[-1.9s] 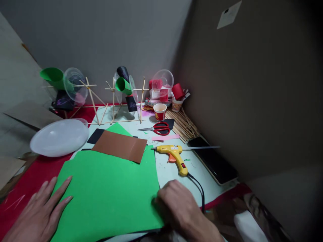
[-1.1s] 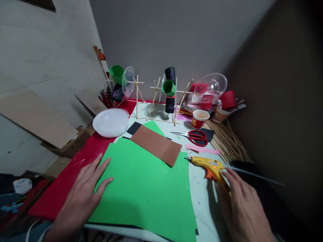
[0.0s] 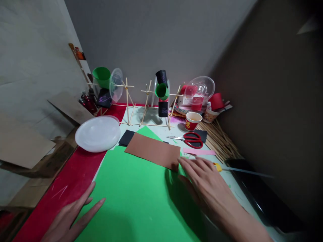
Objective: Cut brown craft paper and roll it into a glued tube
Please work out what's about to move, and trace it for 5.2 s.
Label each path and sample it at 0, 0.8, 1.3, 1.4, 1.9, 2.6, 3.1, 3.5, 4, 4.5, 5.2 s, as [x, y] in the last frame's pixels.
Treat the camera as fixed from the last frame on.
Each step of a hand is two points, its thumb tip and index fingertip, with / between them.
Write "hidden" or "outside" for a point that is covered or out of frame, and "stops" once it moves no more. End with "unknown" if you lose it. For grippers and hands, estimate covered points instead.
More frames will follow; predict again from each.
brown craft paper sheet: [153, 151] [169, 150] [152, 161] [147, 168] [138, 164] [132, 164] [152, 182] [136, 172] [146, 182] [176, 153] [180, 150]
narrow green paper piece: [148, 132] [176, 129] [164, 136] [156, 133] [140, 215] [144, 211] [167, 192] [187, 177] [165, 178] [161, 185] [162, 179]
black paper rectangle: [127, 138] [144, 156] [125, 172] stops
left hand: outside/[101, 201] [118, 216]/[125, 196] [135, 207]/[136, 184] [141, 196]/[142, 179] [140, 175]/[134, 182] [124, 174]/[126, 169] [136, 182]/[135, 173] [136, 177]/[128, 171] [148, 189]/[146, 176] [152, 196]/[153, 176] [157, 196]/[157, 186]
right hand: [181, 171]/[177, 160] [180, 155]/[179, 155] [169, 165]/[176, 175] [163, 168]/[172, 179] [164, 187]/[166, 183] [164, 202]/[148, 173] [172, 169]/[176, 185] [196, 154]/[189, 152] [174, 164]/[177, 167] [170, 169]/[175, 175] [172, 169]/[178, 173]

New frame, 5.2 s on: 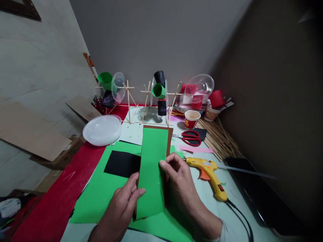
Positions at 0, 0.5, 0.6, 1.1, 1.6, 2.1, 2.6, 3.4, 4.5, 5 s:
brown craft paper sheet: [169, 145] [168, 160] [174, 155] [180, 153] [181, 154] [183, 150] [176, 158] [171, 157] [152, 152] [145, 129]
narrow green paper piece: [152, 171] [151, 173] [156, 169] [161, 157] [164, 154] [163, 155] [157, 166] [154, 168] [135, 167] [122, 143]
left hand: [145, 184]/[149, 177] [145, 182]/[144, 167] [149, 190]/[141, 162] [153, 191]/[147, 165] [151, 190]/[140, 162] [149, 190]/[143, 168] [151, 173]/[146, 160] [153, 201]/[146, 180] [132, 171]/[128, 160] unknown
right hand: [160, 160]/[167, 165] [155, 163]/[157, 149] [160, 159]/[162, 147] [167, 155]/[169, 144] [170, 152]/[171, 142] [172, 151]/[173, 140] [164, 158]/[165, 145] [158, 161]/[159, 149] [149, 182]/[145, 174] [177, 166]/[170, 172]

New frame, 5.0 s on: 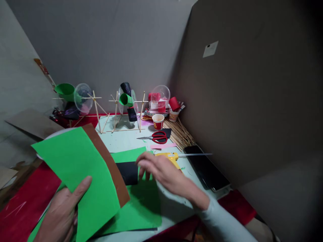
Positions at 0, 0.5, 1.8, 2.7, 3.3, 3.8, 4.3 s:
brown craft paper sheet: [108, 134] [88, 101] [82, 123] [97, 129] [100, 132] stops
narrow green paper piece: [85, 150] [54, 113] [57, 135] [76, 139] [81, 141] [85, 142] [84, 142]
red-handled scissors: [155, 137] [153, 138] [126, 164] [132, 166] stops
right hand: [139, 160]/[136, 168] [154, 142]/[154, 136] [117, 173]/[124, 170] [121, 167]/[127, 169] [124, 169]/[129, 173] [118, 172]/[128, 172] [118, 173]/[127, 175]

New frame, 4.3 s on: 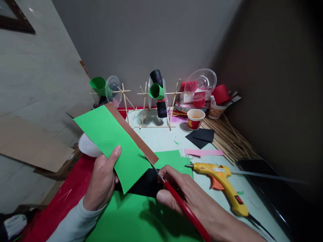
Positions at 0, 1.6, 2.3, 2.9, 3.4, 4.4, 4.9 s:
brown craft paper sheet: [132, 133] [140, 139] [143, 142] [144, 143] [145, 143] [163, 152] [166, 155]
narrow green paper piece: [114, 143] [127, 158] [128, 160] [131, 163] [129, 159] [146, 179] [151, 178]
red-handled scissors: [171, 190] [169, 187] [169, 186] [168, 186] [169, 190] [177, 160] [177, 164]
left hand: [124, 146]/[125, 147] [135, 155]/[133, 151] [135, 156]/[134, 152] [140, 158]/[138, 151] [138, 156]/[137, 153] [153, 173]/[157, 168] [155, 177]/[158, 174]
right hand: [153, 193]/[163, 194] [165, 199]/[160, 175] [158, 190]/[160, 157] [160, 187]/[160, 156] [155, 187]/[157, 159] [153, 165]/[166, 153] [156, 172]/[165, 156]

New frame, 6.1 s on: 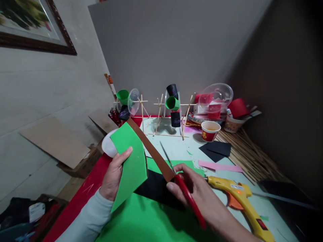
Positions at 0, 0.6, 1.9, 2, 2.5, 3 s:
brown craft paper sheet: [149, 145] [149, 146] [161, 150] [161, 150] [164, 150] [166, 151]
narrow green paper piece: [129, 159] [136, 168] [153, 185] [154, 185] [155, 184] [158, 185]
red-handled scissors: [181, 184] [174, 193] [180, 189] [180, 189] [182, 190] hidden
left hand: [135, 149]/[132, 147] [141, 150]/[137, 150] [156, 164]/[154, 162] [156, 164]/[155, 162] [159, 167]/[157, 165] [160, 170]/[160, 167]
right hand: [166, 183]/[173, 181] [165, 192]/[166, 191] [168, 184]/[181, 197] [168, 183]/[179, 196] [170, 181]/[179, 193] unknown

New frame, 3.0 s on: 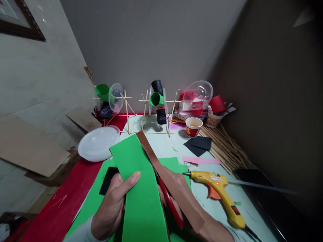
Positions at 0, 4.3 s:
narrow green paper piece: [140, 189] [119, 166]
left hand: [142, 172]/[143, 169] [129, 160]/[125, 151]

